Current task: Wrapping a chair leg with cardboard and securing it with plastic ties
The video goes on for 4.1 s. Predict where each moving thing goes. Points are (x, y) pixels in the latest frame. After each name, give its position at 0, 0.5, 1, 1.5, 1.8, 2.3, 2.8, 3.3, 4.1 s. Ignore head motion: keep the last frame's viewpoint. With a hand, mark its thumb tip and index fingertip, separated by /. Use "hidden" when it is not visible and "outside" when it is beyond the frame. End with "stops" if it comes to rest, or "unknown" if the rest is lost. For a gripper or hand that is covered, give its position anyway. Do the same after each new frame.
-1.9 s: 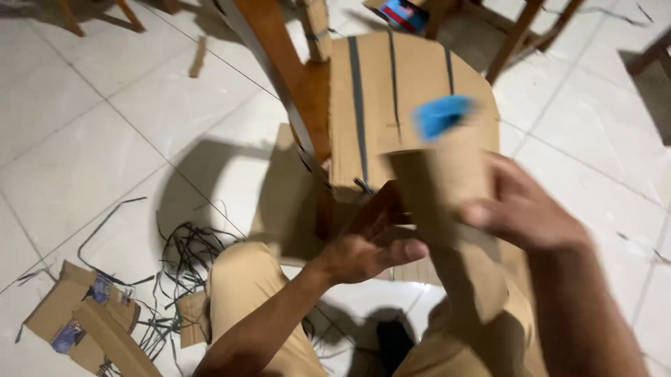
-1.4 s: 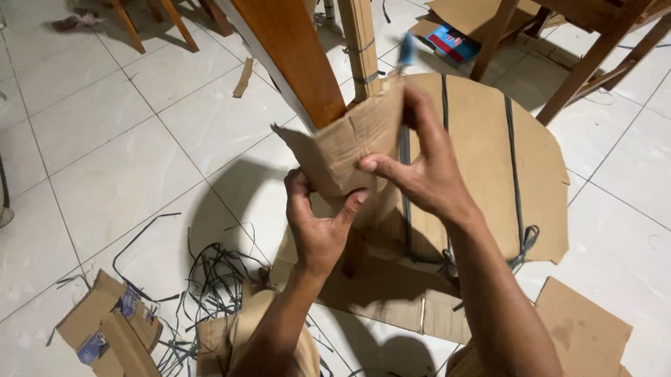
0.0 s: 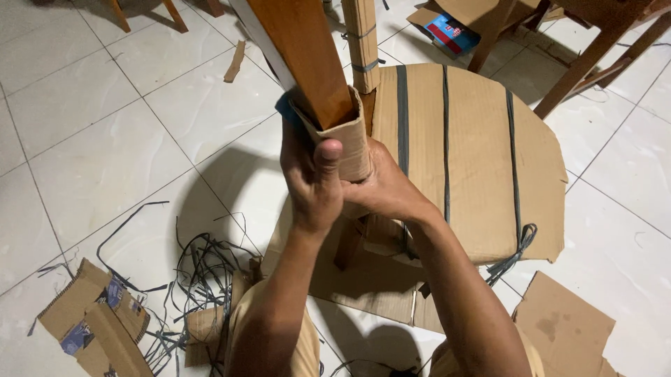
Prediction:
folded cardboard piece with blue inner side: (342, 145) (337, 139) (343, 150) (356, 144) (357, 142) (351, 139) (349, 141) stops
left hand: (335, 145)/(314, 95) (330, 139)/(315, 103) (333, 147)/(306, 101) (330, 172)/(341, 153) (353, 170)/(319, 144) (367, 165)/(314, 137) (370, 169)/(320, 143) (372, 165)/(331, 134) (369, 173)/(319, 135)
right hand: (329, 189)/(325, 161) (321, 166)/(350, 129) (330, 192)/(348, 140) (347, 205)/(355, 163) (348, 192)/(348, 162) (348, 194)/(357, 138) (347, 187)/(348, 147) (346, 186)/(363, 161) (330, 189)/(354, 159)

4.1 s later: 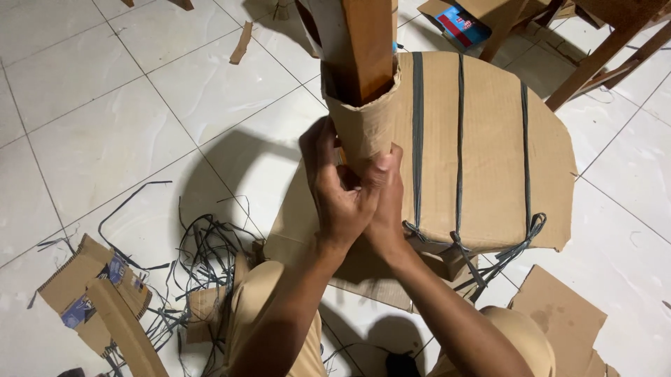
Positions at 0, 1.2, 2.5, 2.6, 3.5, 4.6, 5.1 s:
left hand: (393, 157)/(344, 117) (383, 156)/(359, 121) (392, 158)/(354, 125) (393, 159)/(356, 124) (376, 164)/(334, 126) (405, 136)/(362, 85) (393, 145)/(388, 121)
right hand: (344, 176)/(369, 147) (380, 158)/(400, 106) (405, 121)/(411, 117) (404, 119)/(411, 118) (405, 129)/(379, 109) (371, 157)/(376, 114) (367, 163)/(365, 132)

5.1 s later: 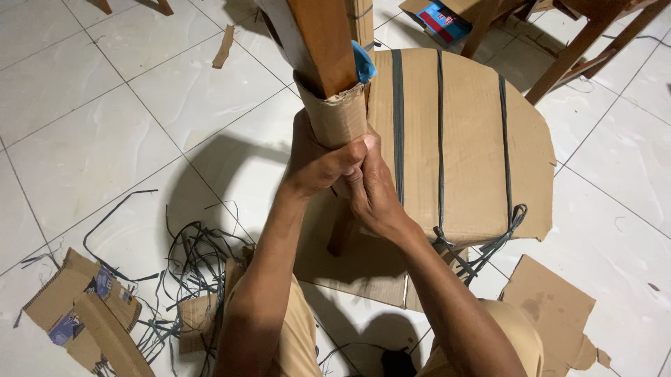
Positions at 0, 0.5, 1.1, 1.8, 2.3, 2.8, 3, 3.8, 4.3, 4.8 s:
folded cardboard piece with blue inner side: (338, 124) (342, 134) (347, 136) (337, 129) (340, 129) (340, 137) (338, 138) (344, 133) (350, 134) (344, 134)
left hand: (373, 144)/(367, 120) (336, 155)/(338, 119) (346, 167)/(356, 148) (346, 201)/(336, 194) (350, 175)/(350, 161) (332, 174)/(328, 141) (337, 175)/(335, 146) (331, 171)/(328, 147) (335, 94)/(259, 23) (294, 97)/(319, 56)
right hand: (349, 163)/(346, 132) (338, 163)/(366, 132) (352, 161)/(363, 128) (370, 136)/(343, 119) (375, 134)/(350, 117) (363, 150)/(358, 114) (308, 163)/(360, 109) (313, 166)/(327, 130) (320, 162)/(330, 139) (322, 150)/(338, 122)

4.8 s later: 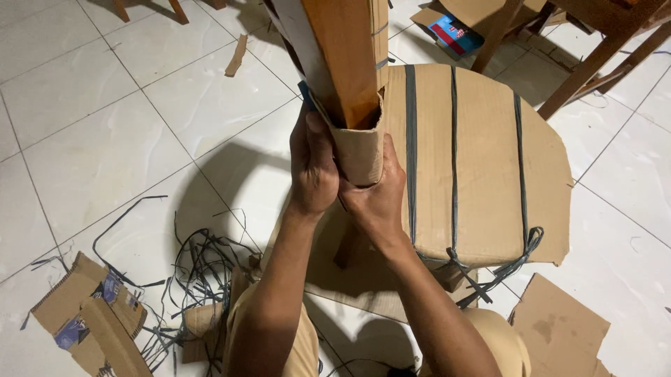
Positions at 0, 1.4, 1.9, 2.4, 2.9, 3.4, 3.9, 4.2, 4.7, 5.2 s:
left hand: (310, 118)/(336, 77) (303, 117)/(341, 91) (303, 119)/(337, 90) (304, 118)/(335, 86) (304, 118)/(336, 87) (304, 120)/(336, 89) (307, 125)/(339, 98) (369, 147)/(308, 106) (356, 144)/(330, 105) (349, 152)/(333, 108)
right hand: (335, 168)/(352, 141) (336, 167)/(357, 148) (335, 167)/(355, 147) (336, 168)/(356, 149) (337, 168)/(356, 150) (339, 169)/(357, 149) (334, 167)/(357, 147) (340, 166)/(360, 150) (336, 174)/(358, 147) (390, 135)/(366, 129)

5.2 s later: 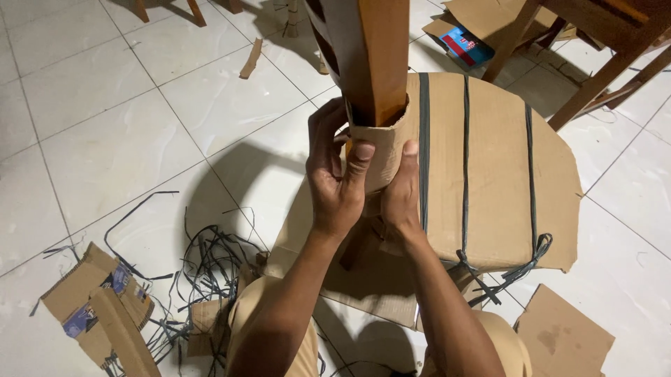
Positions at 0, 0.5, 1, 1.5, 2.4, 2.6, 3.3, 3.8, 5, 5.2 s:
folded cardboard piece with blue inner side: (382, 152) (364, 142) (359, 127) (363, 137) (371, 140) (377, 141) stops
left hand: (372, 144)/(357, 103) (406, 153)/(357, 128) (410, 155)/(352, 140) (388, 171)/(358, 147) (336, 128)/(345, 112) (338, 117)/(395, 122) (355, 142)/(368, 153) (362, 166)/(361, 152) (392, 217)/(372, 185) (372, 163)/(352, 156)
right hand: (409, 132)/(382, 127) (397, 150)/(380, 174) (398, 140)/(366, 151) (362, 184)/(398, 139) (358, 181)/(371, 154) (359, 182)/(376, 149) (366, 183)/(387, 153) (369, 182)/(393, 159) (360, 201)/(388, 169) (372, 198)/(390, 173)

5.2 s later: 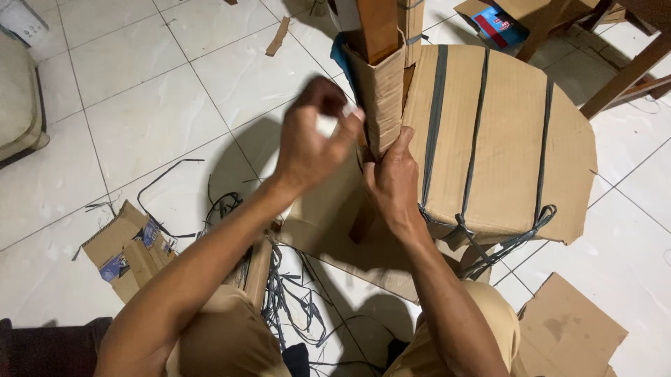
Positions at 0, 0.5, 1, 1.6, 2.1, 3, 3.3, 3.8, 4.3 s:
folded cardboard piece with blue inner side: (382, 103) (385, 105) (379, 109) (370, 85) (361, 74) (341, 80) (346, 90) (318, 65) (336, 79)
wooden chair with cardboard-covered seat: (474, 138) (474, 138) (474, 138) (474, 138) (474, 138) (464, 123) (465, 128) (443, 128) (446, 140)
left hand: (362, 111)/(346, 106) (404, 59)/(412, 59) (396, 63)/(403, 58) (404, 97)/(390, 91) (393, 93)/(375, 80) (378, 125)/(352, 103) (383, 136)/(351, 111) (363, 114)/(356, 105) (371, 127)/(352, 110)
right hand: (372, 160)/(391, 136) (370, 154)/(396, 131) (406, 111)/(393, 107) (396, 102)/(373, 98) (386, 262)/(383, 248) (565, 182)/(535, 180) (561, 184)/(532, 182) (551, 203)/(528, 200) (552, 215)/(534, 210)

